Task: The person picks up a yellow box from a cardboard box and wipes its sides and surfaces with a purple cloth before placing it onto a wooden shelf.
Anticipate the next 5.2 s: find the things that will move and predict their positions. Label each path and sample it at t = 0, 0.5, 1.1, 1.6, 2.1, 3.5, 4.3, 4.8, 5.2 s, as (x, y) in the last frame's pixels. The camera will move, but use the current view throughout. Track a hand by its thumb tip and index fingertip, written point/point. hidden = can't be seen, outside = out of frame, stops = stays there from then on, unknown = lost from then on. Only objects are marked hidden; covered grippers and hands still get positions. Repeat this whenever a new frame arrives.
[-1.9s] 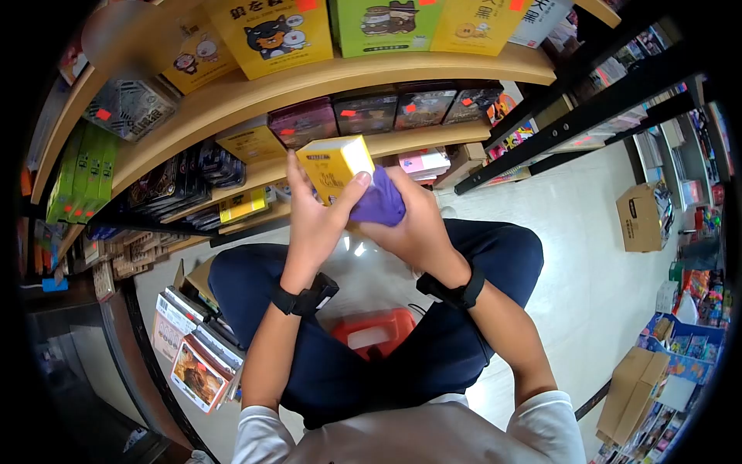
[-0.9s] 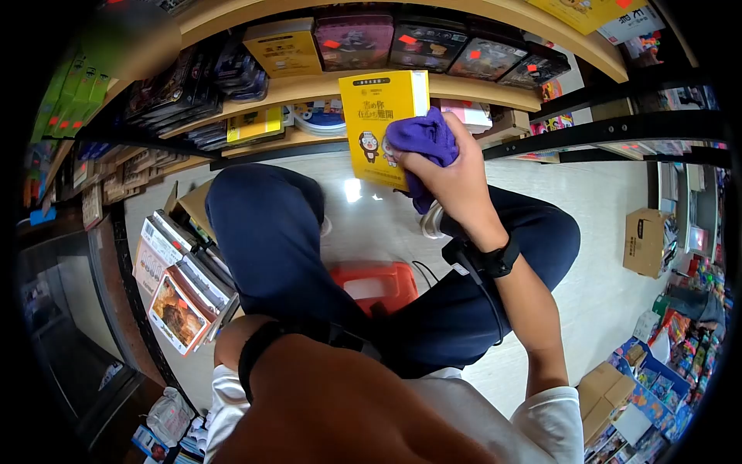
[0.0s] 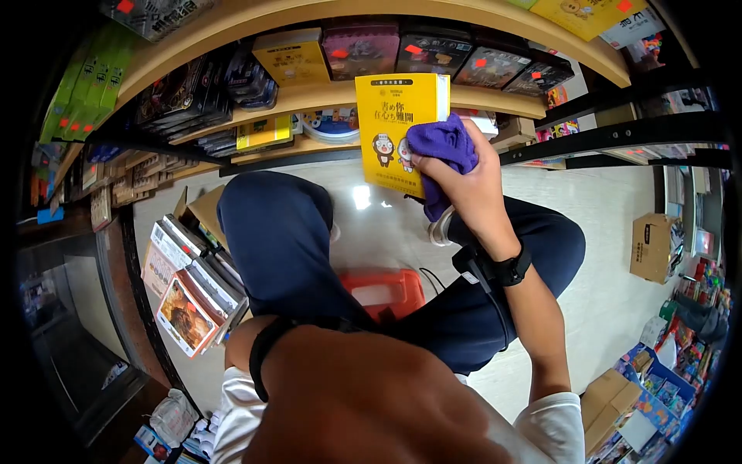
yellow cartoon game box: (401, 132) (463, 97) (420, 97) (414, 126) (406, 130) (382, 114) (336, 107) (348, 107) (378, 113)
purple cloth: (442, 152) (508, 142) (462, 140) (460, 135) (452, 121) (422, 155) (487, 131) (411, 160) (421, 173)
left hand: outside (389, 87)/(380, 80) (439, 113)/(383, 74) (428, 113)/(432, 100) (393, 89)/(437, 94) (349, 73)/(403, 75) (284, 78)/(327, 64) (313, 76)/(359, 74) (357, 79)/(403, 88)
right hand: (418, 159)/(430, 132) (490, 134)/(494, 107) (443, 131)/(452, 105) (437, 126)/(451, 98) (437, 150)/(443, 82) (425, 159)/(421, 120) (494, 110)/(500, 101) (396, 191)/(398, 158) (414, 180)/(410, 147)

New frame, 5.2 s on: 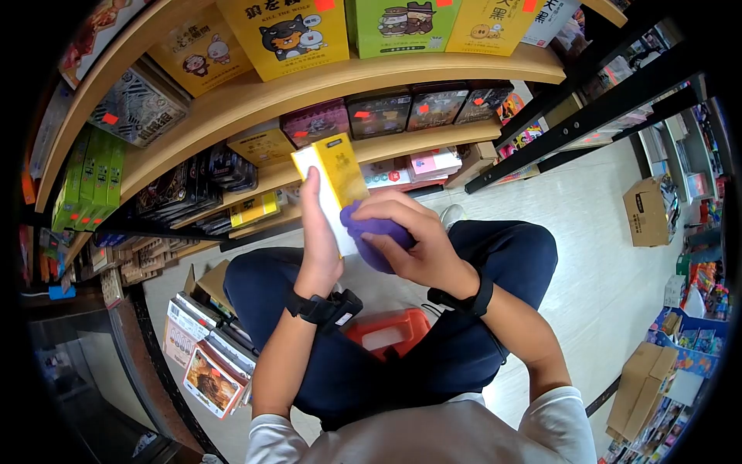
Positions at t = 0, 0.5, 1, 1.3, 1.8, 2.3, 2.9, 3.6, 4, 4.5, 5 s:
yellow cartoon game box: (334, 190) (382, 215) (381, 215) (332, 193) (344, 192) (375, 207) (340, 199) (357, 202) (376, 210) (344, 202) (365, 208)
purple cloth: (374, 234) (418, 198) (416, 184) (387, 209) (370, 236) (396, 224) (395, 217) (388, 229) (398, 222) (368, 209) (387, 216)
left hand: (310, 168)/(351, 161) (379, 193)/(395, 185) (356, 185)/(398, 178) (287, 181)/(329, 157) (311, 180)/(355, 165) (352, 183)/(397, 182) (302, 181)/(351, 165) (328, 180)/(376, 170) (357, 184)/(400, 184) (309, 180)/(352, 165) (343, 181)/(382, 175)
right hand: (372, 240)/(359, 217) (407, 193)/(409, 169) (410, 182)/(408, 159) (386, 217)/(376, 195) (380, 258)/(356, 241) (394, 217)/(380, 194) (387, 211)/(378, 195) (384, 234)/(369, 216) (396, 211)/(385, 190) (377, 251)/(349, 202) (412, 215)/(388, 187)

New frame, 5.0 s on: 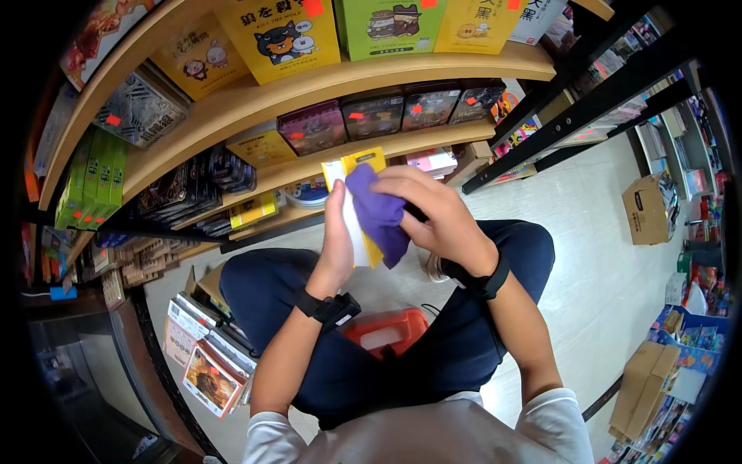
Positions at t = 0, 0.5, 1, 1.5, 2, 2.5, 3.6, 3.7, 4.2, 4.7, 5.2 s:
yellow cartoon game box: (357, 205) (359, 202) (333, 197) (345, 198) (373, 216) (368, 210) (336, 195) (348, 201) (356, 213) (359, 200) (366, 193)
purple cloth: (378, 211) (367, 211) (374, 228) (391, 199) (404, 177) (379, 198) (385, 200) (390, 191) (385, 193) (407, 179) (413, 151)
left hand: (336, 179)/(374, 173) (327, 185)/(368, 172) (290, 181)/(334, 163) (300, 179)/(350, 158) (353, 189)/(393, 184) (339, 186)/(384, 176) (286, 179)/(339, 157) (301, 179)/(354, 161) (329, 180)/(385, 182) (348, 178)/(356, 181) (307, 177)/(344, 164)
right hand: (403, 211)/(378, 183) (391, 228)/(364, 204) (395, 242)/(371, 232) (400, 202)/(385, 176) (411, 183)/(405, 152) (391, 217)/(374, 194) (407, 206)/(384, 183) (407, 200)/(388, 174) (388, 199)/(381, 165) (383, 200)/(388, 163) (403, 169)/(406, 144)

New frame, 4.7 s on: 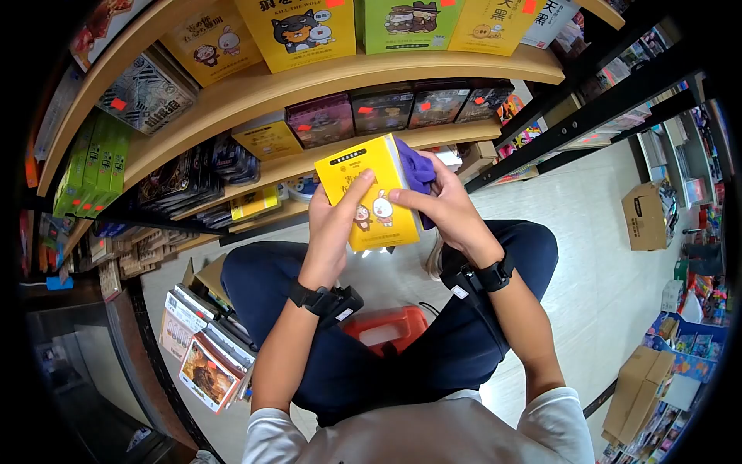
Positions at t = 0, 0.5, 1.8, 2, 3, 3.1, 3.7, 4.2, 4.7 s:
yellow cartoon game box: (369, 194) (376, 187) (353, 170) (333, 169) (388, 206) (388, 206) (388, 217) (385, 207) (363, 180)
purple cloth: (417, 174) (424, 147) (381, 197) (386, 199) (413, 169) (413, 166) (390, 162) (388, 165) (378, 208)
left hand: (359, 171)/(365, 175) (317, 169)/(353, 157) (299, 173)/(360, 159) (275, 173)/(328, 150) (335, 169)/(388, 167) (334, 170)/(388, 166) (342, 179)/(385, 167) (336, 175)/(376, 162) (313, 174)/(359, 165)
right hand: (393, 194)/(398, 158) (414, 164)/(417, 140) (397, 241)/(371, 224) (406, 241)/(381, 231) (427, 176)/(415, 155) (428, 172)/(417, 151) (405, 204)/(381, 173) (401, 203)/(379, 182) (391, 256)/(366, 234)

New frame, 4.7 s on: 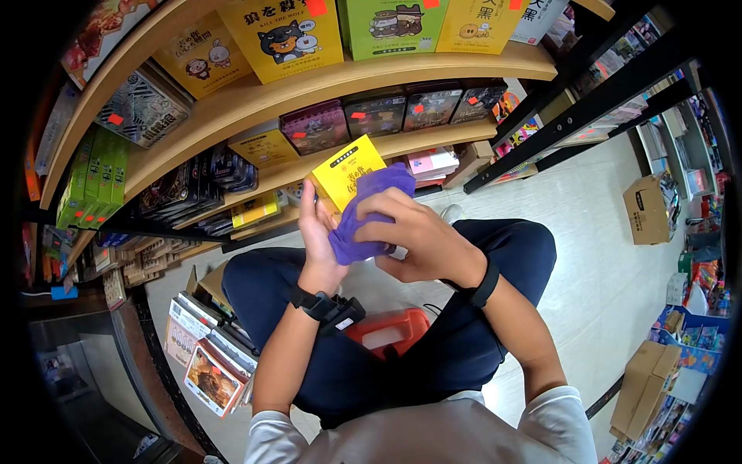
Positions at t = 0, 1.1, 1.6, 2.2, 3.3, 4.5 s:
yellow cartoon game box: (356, 186) (328, 183) (375, 210) (363, 197) (349, 198) (330, 188)
purple cloth: (371, 213) (383, 202) (400, 171) (371, 199) (383, 181) (375, 203)
left hand: (307, 181)/(353, 170) (270, 181)/(313, 160) (325, 179)/(374, 172) (318, 183)/(361, 169) (290, 185)/(337, 163) (269, 185)/(315, 158)
right hand: (386, 260)/(359, 240) (398, 231)/(383, 214) (411, 191)/(404, 165) (386, 237)/(364, 217) (401, 204)/(385, 182) (393, 224)/(380, 208)

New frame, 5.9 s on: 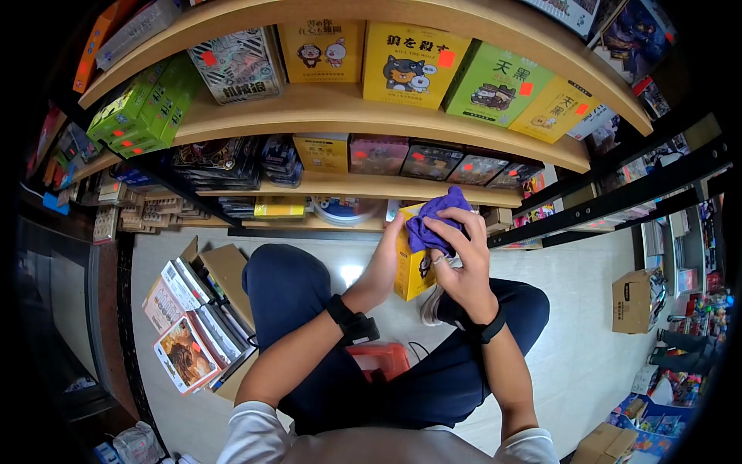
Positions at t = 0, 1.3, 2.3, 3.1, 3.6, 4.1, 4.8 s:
yellow cartoon game box: (419, 249) (390, 217) (421, 252) (414, 217) (443, 202) (424, 224) (385, 194)
purple cloth: (438, 222) (438, 240) (440, 222) (425, 232) (459, 230) (481, 216) (449, 229)
left hand: (397, 214)/(429, 215) (338, 197)/(385, 189) (401, 215)/(433, 215) (378, 204)/(436, 210) (397, 206)/(424, 202) (413, 212)/(420, 206) (369, 189)/(384, 183)
right hand: (438, 253)/(433, 225) (448, 256)/(435, 245) (447, 244)/(439, 222) (414, 257)/(428, 207) (450, 246)/(473, 198) (464, 225)/(483, 189) (450, 254)/(453, 222)

